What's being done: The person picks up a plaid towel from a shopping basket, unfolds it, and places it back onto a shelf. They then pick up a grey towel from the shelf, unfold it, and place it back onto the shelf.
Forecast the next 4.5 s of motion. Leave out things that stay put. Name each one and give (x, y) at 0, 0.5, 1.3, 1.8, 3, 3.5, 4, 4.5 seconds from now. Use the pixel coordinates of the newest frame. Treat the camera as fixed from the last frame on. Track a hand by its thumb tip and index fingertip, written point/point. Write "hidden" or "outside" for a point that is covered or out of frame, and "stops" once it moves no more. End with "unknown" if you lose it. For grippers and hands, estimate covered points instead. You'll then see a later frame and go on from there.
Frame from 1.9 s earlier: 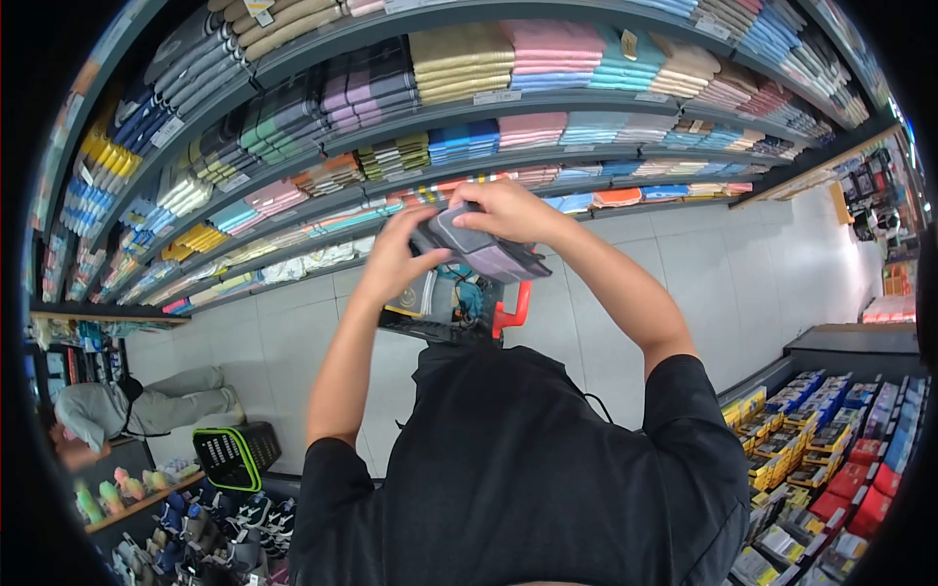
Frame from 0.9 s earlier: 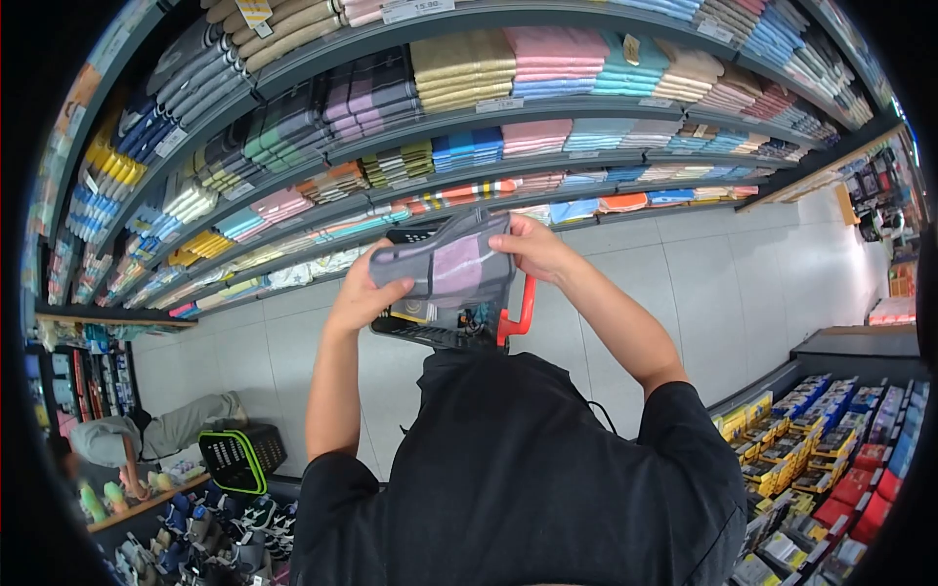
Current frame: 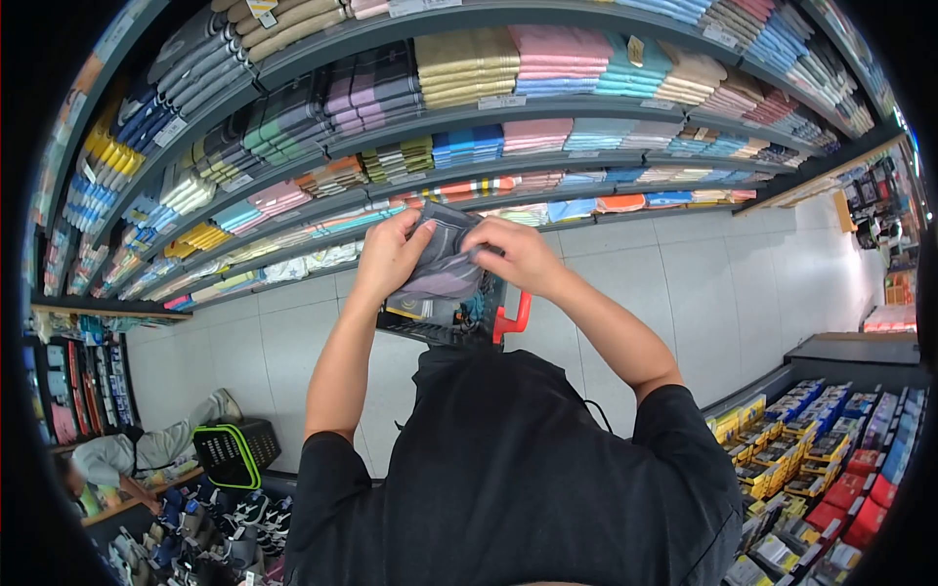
grey and purple plaid towel: (444, 256) (454, 275) (455, 231) (450, 194) (435, 241) (414, 270) (428, 235) (450, 222)
left hand: (431, 224)/(423, 231) (449, 241)/(440, 242) (387, 240)/(382, 216) (389, 237)/(400, 212) (392, 221)/(396, 211) (360, 225)/(354, 236) (339, 203)/(366, 189) (400, 225)/(406, 205)
right hand: (478, 256)/(472, 245) (468, 232)/(468, 217) (496, 209)/(505, 186) (519, 120)/(511, 103) (478, 207)/(470, 195) (511, 220)/(475, 224) (491, 175)/(477, 168) (530, 182)/(513, 175)

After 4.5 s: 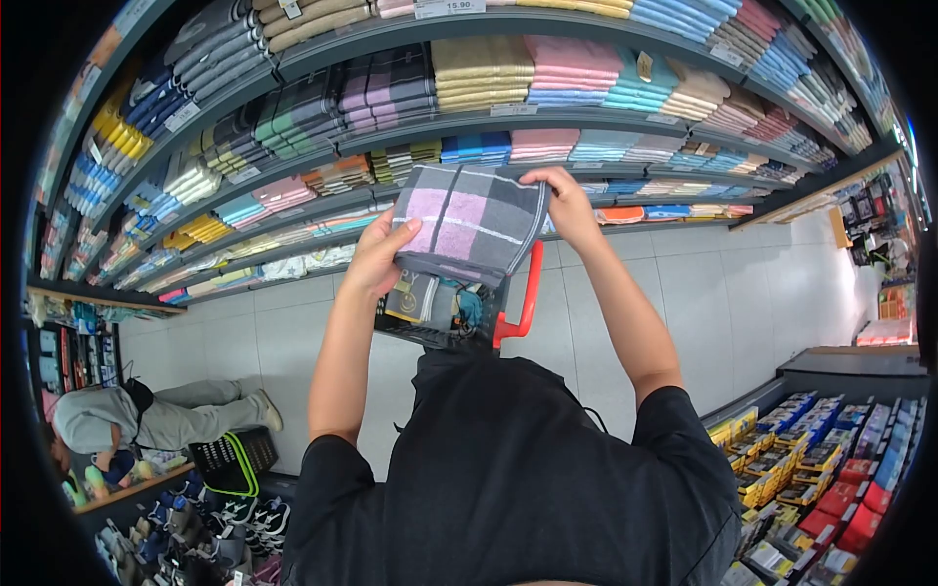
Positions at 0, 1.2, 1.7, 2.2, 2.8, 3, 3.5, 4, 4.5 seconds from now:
grey and purple plaid towel: (466, 223) (489, 258) (477, 247) (491, 248) (472, 285) (454, 261) (451, 261) (436, 270) (386, 124)
left hand: (418, 222)/(423, 203) (446, 257)/(437, 234) (438, 257)/(424, 240) (437, 265)/(414, 256) (443, 256)/(450, 231) (398, 249)/(425, 226) (409, 247)/(422, 239) (403, 251)/(400, 242) (342, 111)/(349, 108)
right hand: (544, 188)/(528, 180) (510, 228)/(501, 198) (513, 234)/(516, 216) (521, 227)/(528, 214) (531, 193)/(496, 189) (513, 216)/(475, 230) (500, 230)/(481, 225) (466, 258)/(463, 243) (413, 103)/(414, 97)

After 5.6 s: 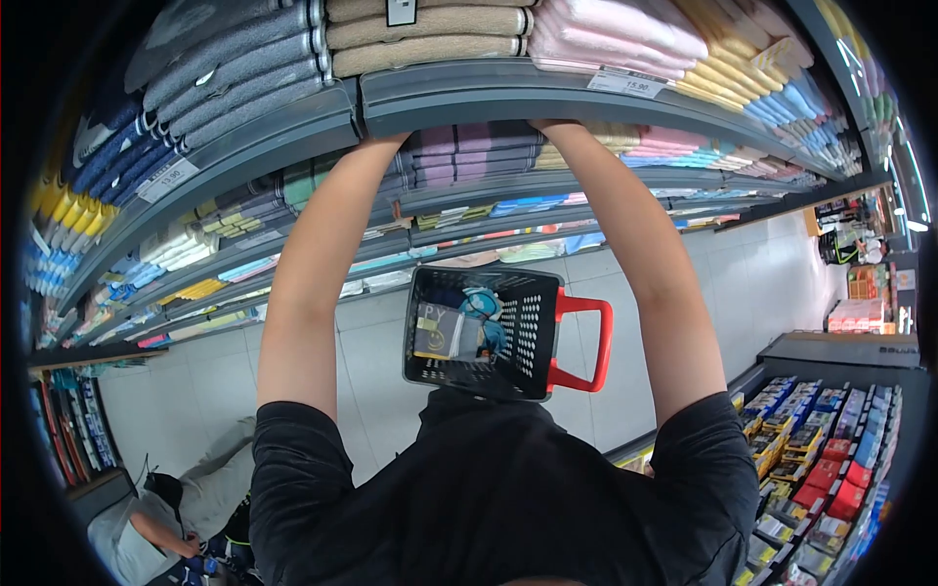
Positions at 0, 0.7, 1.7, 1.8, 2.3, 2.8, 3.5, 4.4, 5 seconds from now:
grey and purple plaid towel: (472, 135) (469, 137) (484, 133) (503, 135) (480, 135) stops
black shopping basket with red handle: (484, 331) (484, 331) (484, 331) (484, 331) (484, 331) (485, 332) (502, 334) (504, 332) (505, 326)
left hand: (439, 76)/(433, 52) (460, 87)/(458, 66) (489, 88)/(485, 63) (520, 106)/(513, 87) (543, 253)/(549, 225) (423, 387)/(416, 380) (442, 372)/(441, 369) (451, 360)/(445, 357) (451, 345)/(436, 338)
right hand: (511, 75)/(518, 67) (478, 84)/(483, 74) (538, 258)/(560, 233) (543, 289)/(559, 266) (609, 330)/(630, 320) (597, 336)/(598, 335) (616, 337)/(618, 338) stops

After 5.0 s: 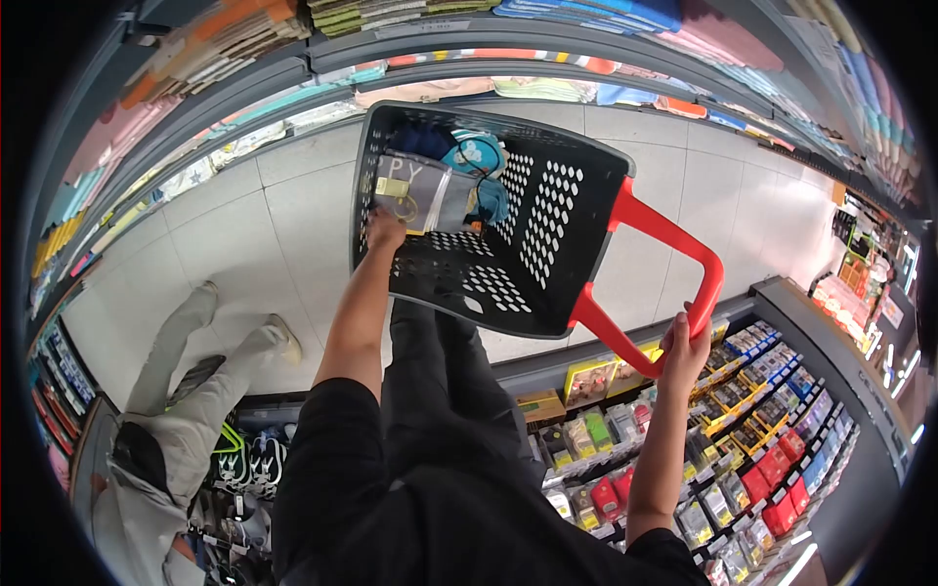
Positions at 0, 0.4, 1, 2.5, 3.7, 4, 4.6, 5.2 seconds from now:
grey smiley-face towel: (421, 196) (427, 192) (541, 353) outside outside outside outside outside
black shopping basket with red handle: (491, 220) (485, 209) (512, 281) (474, 584) (579, 357) (531, 366) (402, 340) (321, 369)
left hand: (401, 220)/(381, 208) (417, 211)/(396, 202) (497, 318)/(499, 283) outside/(542, 556) (525, 581)/(517, 560) outside/(407, 569) (251, 542)/(238, 506) (153, 493)/(160, 452)
right hand: (684, 313)/(686, 304) (682, 312)/(686, 303) (683, 312)/(686, 308) (641, 535)/(649, 510) (664, 339)/(667, 326) (641, 345)/(640, 340) (603, 330)/(605, 330) (499, 355)/(505, 354)

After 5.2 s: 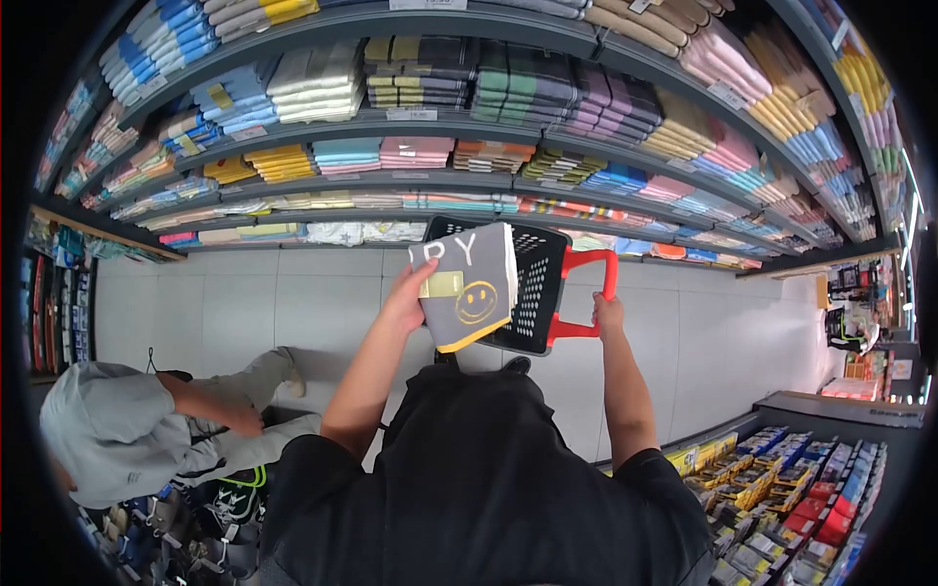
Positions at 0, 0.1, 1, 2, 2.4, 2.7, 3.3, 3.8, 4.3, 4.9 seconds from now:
grey smiley-face towel: (465, 286) (459, 285) (452, 300) (436, 299) (401, 284) (382, 287) (310, 284) (355, 301) (419, 282) (442, 290)
black shopping basket with red handle: (520, 286) (512, 284) (469, 281) (451, 279) (398, 279) (371, 272) (362, 271) (431, 273) (480, 274) (490, 263)
left hand: (432, 258)/(436, 258) (425, 257)/(429, 258) (428, 297)/(419, 279) (416, 292)/(411, 279) (341, 285)/(339, 270) (308, 275)/(308, 261) (264, 270)/(262, 263) (343, 284)/(339, 277) (424, 266)/(417, 259) (461, 314)/(457, 311)
right hand: (595, 294)/(597, 297) (588, 290)/(588, 293) (564, 276)/(562, 278) (551, 273)/(550, 270) (517, 268)/(521, 266) (483, 264)/(487, 262) (461, 256)/(465, 256) (530, 262)/(532, 262) (577, 279)/(578, 284) (580, 284)/(582, 287)

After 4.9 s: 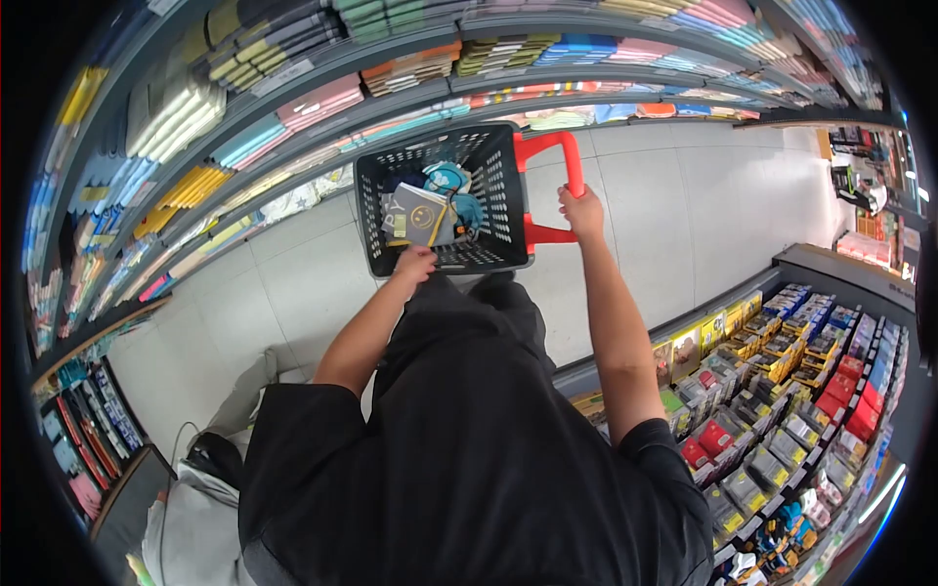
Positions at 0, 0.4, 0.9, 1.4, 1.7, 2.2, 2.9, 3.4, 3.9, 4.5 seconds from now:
black shopping basket with red handle: (444, 199) (468, 205) (550, 206) (636, 181) (675, 171) (705, 179) (718, 162) (730, 147) (757, 147) (755, 145)
left hand: (436, 257)/(431, 252) (595, 200)/(569, 183) (616, 192)/(608, 185) (695, 191)/(689, 184) (729, 183)/(723, 177) (750, 181)/(740, 186) (651, 218)/(646, 223) (693, 189)/(688, 191) (731, 181)/(726, 181) (746, 171)/(739, 169)
right hand: (562, 191)/(565, 192) (615, 237)/(604, 233) (654, 344)/(651, 343) (701, 274)/(697, 272) (741, 229)/(734, 224) (754, 216)/(747, 214) (758, 155)/(756, 158) (761, 138)/(760, 139) (781, 138)/(779, 139) (792, 139)/(793, 135)

